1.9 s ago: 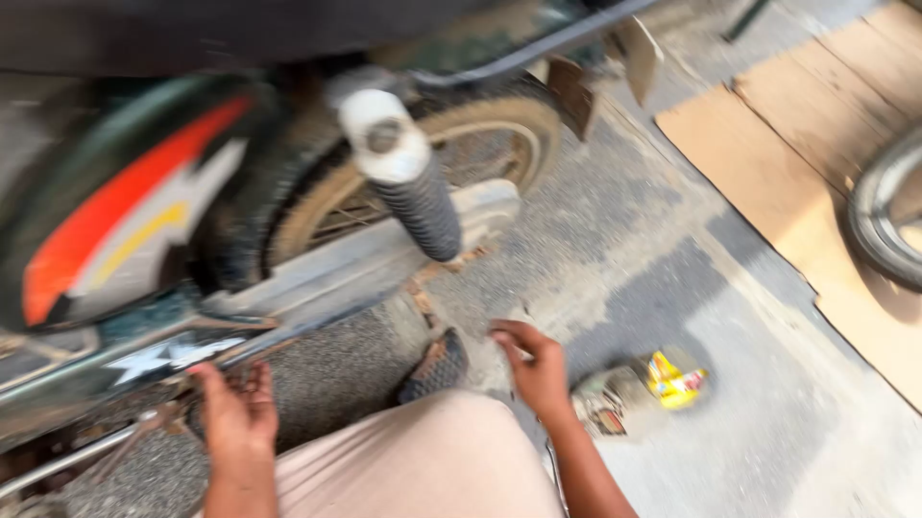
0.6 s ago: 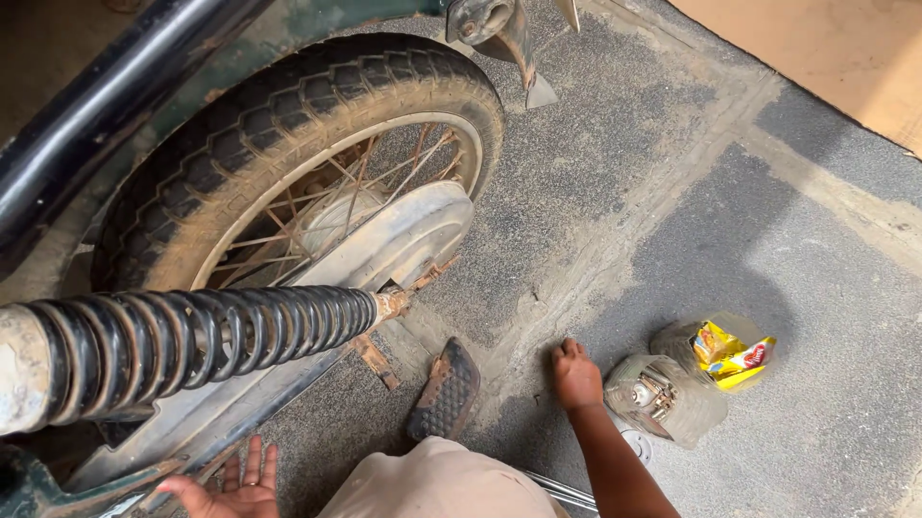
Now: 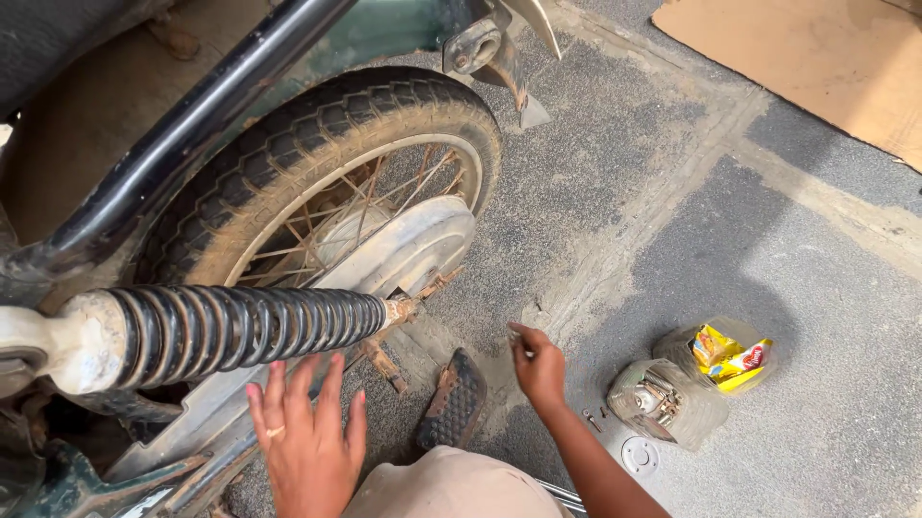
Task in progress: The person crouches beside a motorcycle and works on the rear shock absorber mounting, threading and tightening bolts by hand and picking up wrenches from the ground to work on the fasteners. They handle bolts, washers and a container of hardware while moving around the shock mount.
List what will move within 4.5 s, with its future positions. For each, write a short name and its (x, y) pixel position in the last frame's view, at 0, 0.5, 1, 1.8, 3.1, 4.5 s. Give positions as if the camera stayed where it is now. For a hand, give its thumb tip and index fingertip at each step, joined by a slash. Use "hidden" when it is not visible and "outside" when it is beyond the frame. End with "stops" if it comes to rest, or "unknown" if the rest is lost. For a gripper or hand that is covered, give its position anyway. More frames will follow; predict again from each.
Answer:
short silver bolt: (514, 337) (458, 207) (459, 277) (483, 240) (452, 264) (453, 265)
left hand: (357, 399)/(336, 364) (354, 362)/(326, 328) (348, 352)/(339, 300) (348, 350)/(342, 292) (358, 334)/(343, 292) (354, 336)/(330, 305)
right hand: (514, 342)/(511, 325) (455, 210)/(459, 203) (457, 285)/(462, 272) (479, 245)/(484, 242) (449, 272)/(456, 268) (451, 276)/(458, 273)

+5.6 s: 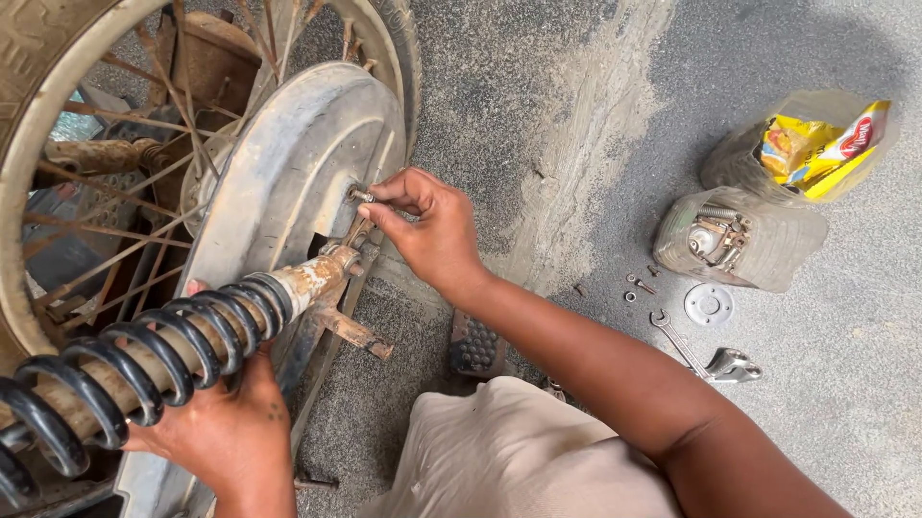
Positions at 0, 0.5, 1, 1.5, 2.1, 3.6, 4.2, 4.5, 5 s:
right hand: (363, 209)/(377, 204) (364, 211)/(379, 208) (359, 213)/(375, 206) (354, 214)/(373, 207) (354, 207)/(378, 204) (349, 215)/(369, 202) (354, 213)/(353, 202) (359, 206)/(353, 187) (355, 209)/(371, 205)

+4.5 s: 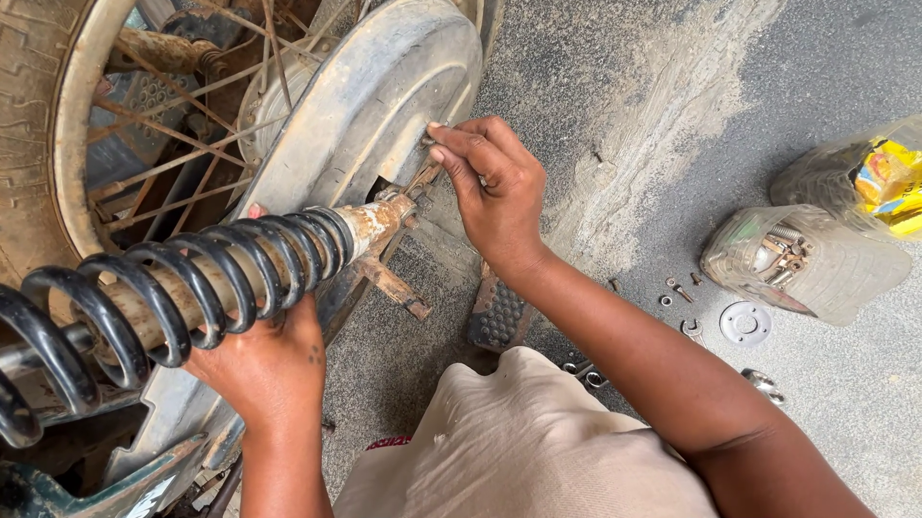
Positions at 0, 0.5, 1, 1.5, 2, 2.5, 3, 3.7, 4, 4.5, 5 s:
short silver bolt: (429, 140) (430, 141) (432, 142) (428, 141) (432, 143) (431, 143) (439, 146) (443, 149) (457, 150) (538, 163) (613, 175)
thin dark bolt: (598, 155) (598, 155) (598, 155) (598, 155) (598, 155) (598, 155) (598, 155) (598, 155) (598, 155) (598, 155) (552, 152)
left hand: (303, 281)/(257, 232) (304, 280)/(256, 231) (305, 282)/(258, 229) (303, 286)/(256, 233) (306, 285)/(261, 234) (299, 283)/(255, 236) (301, 282)/(261, 238) (304, 283)/(256, 240) (302, 270)/(248, 234) (312, 297)/(239, 260) (304, 297)/(256, 245)
right hand: (434, 150)/(432, 128) (429, 154)/(446, 153) (431, 152)/(438, 143) (428, 152)/(446, 152) (428, 149)/(447, 156) (429, 157)/(439, 140) (435, 157)/(447, 145) (435, 160)/(448, 155) (455, 161)/(461, 153) (553, 180)/(559, 172) (620, 169)/(615, 160)

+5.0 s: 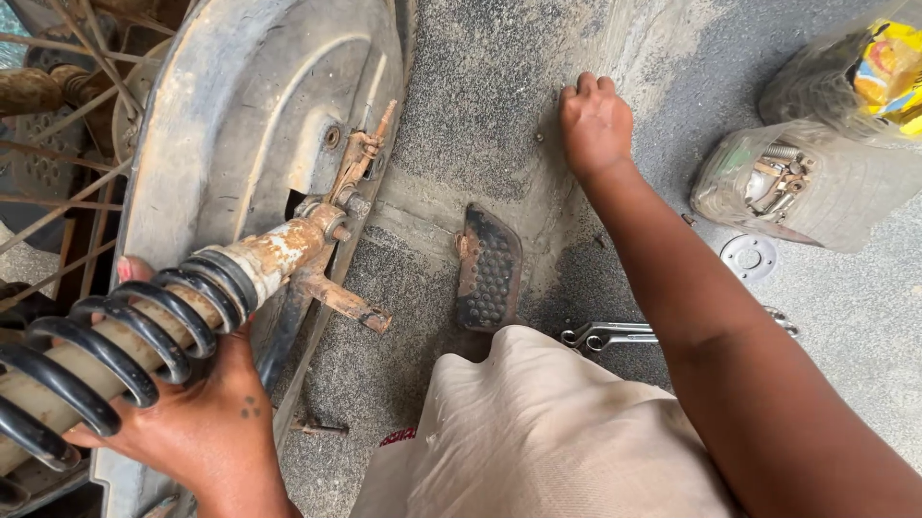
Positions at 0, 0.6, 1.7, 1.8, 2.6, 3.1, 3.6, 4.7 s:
thin dark bolt: (487, 114) (359, 132) (333, 124) (333, 124) (337, 121) (339, 130) stops
left hand: (224, 334)/(139, 294) (243, 319)/(102, 307) (238, 314)/(134, 282) (239, 325)/(135, 286) (243, 300)/(136, 272) (241, 311)/(139, 284) (244, 315)/(142, 289) (237, 330)/(140, 293)
right hand: (581, 114)/(574, 104) (366, 135)/(360, 126) (328, 138)/(351, 125) (326, 136)/(352, 124) (321, 136)/(366, 129) (342, 122)/(388, 152) (349, 150)/(350, 129) (364, 128)/(382, 130)

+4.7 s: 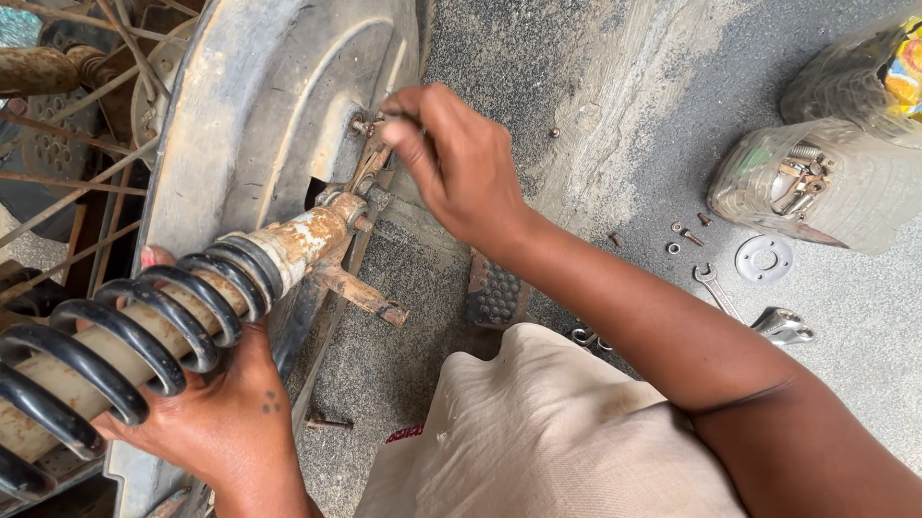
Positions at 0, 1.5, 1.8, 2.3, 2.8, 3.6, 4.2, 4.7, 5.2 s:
small open-ended wrench: (719, 294) (719, 294) (719, 294) (719, 294) (711, 290) (296, 81) (327, 89) (351, 12) outside
left hand: (252, 323)/(159, 283) (259, 341)/(188, 300) (259, 329)/(170, 292) (256, 300)/(189, 285) (253, 302)/(172, 268) (265, 305)/(188, 254) (261, 302)/(192, 260) (260, 298)/(185, 249) (262, 294)/(188, 247)
right hand: (385, 124)/(401, 127) (390, 115)/(408, 151) (611, 233)/(628, 229) (617, 332)/(634, 330) (704, 312)/(713, 306) (418, 74)/(391, 76) (419, 102)/(410, 91) (438, 25)/(442, 0) (387, 18)/outside

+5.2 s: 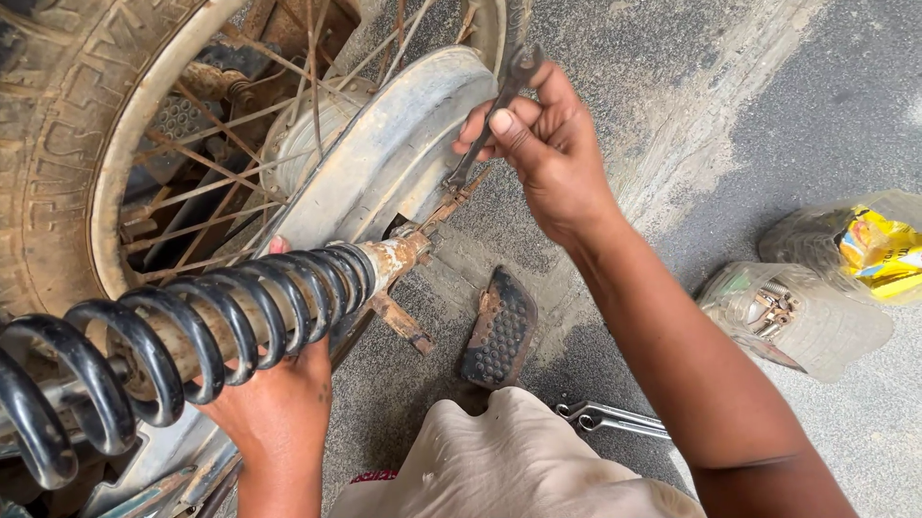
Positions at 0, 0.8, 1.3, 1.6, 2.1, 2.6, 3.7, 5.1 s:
small open-ended wrench: (493, 121) (658, 231) (670, 269) stops
right hand: (488, 115)/(493, 91) (676, 240)/(673, 237) (477, 209)/(485, 186) (443, 200)/(464, 187) (469, 174)/(473, 205) (458, 176)/(465, 216) (450, 194)/(475, 191) (454, 182)/(482, 194)

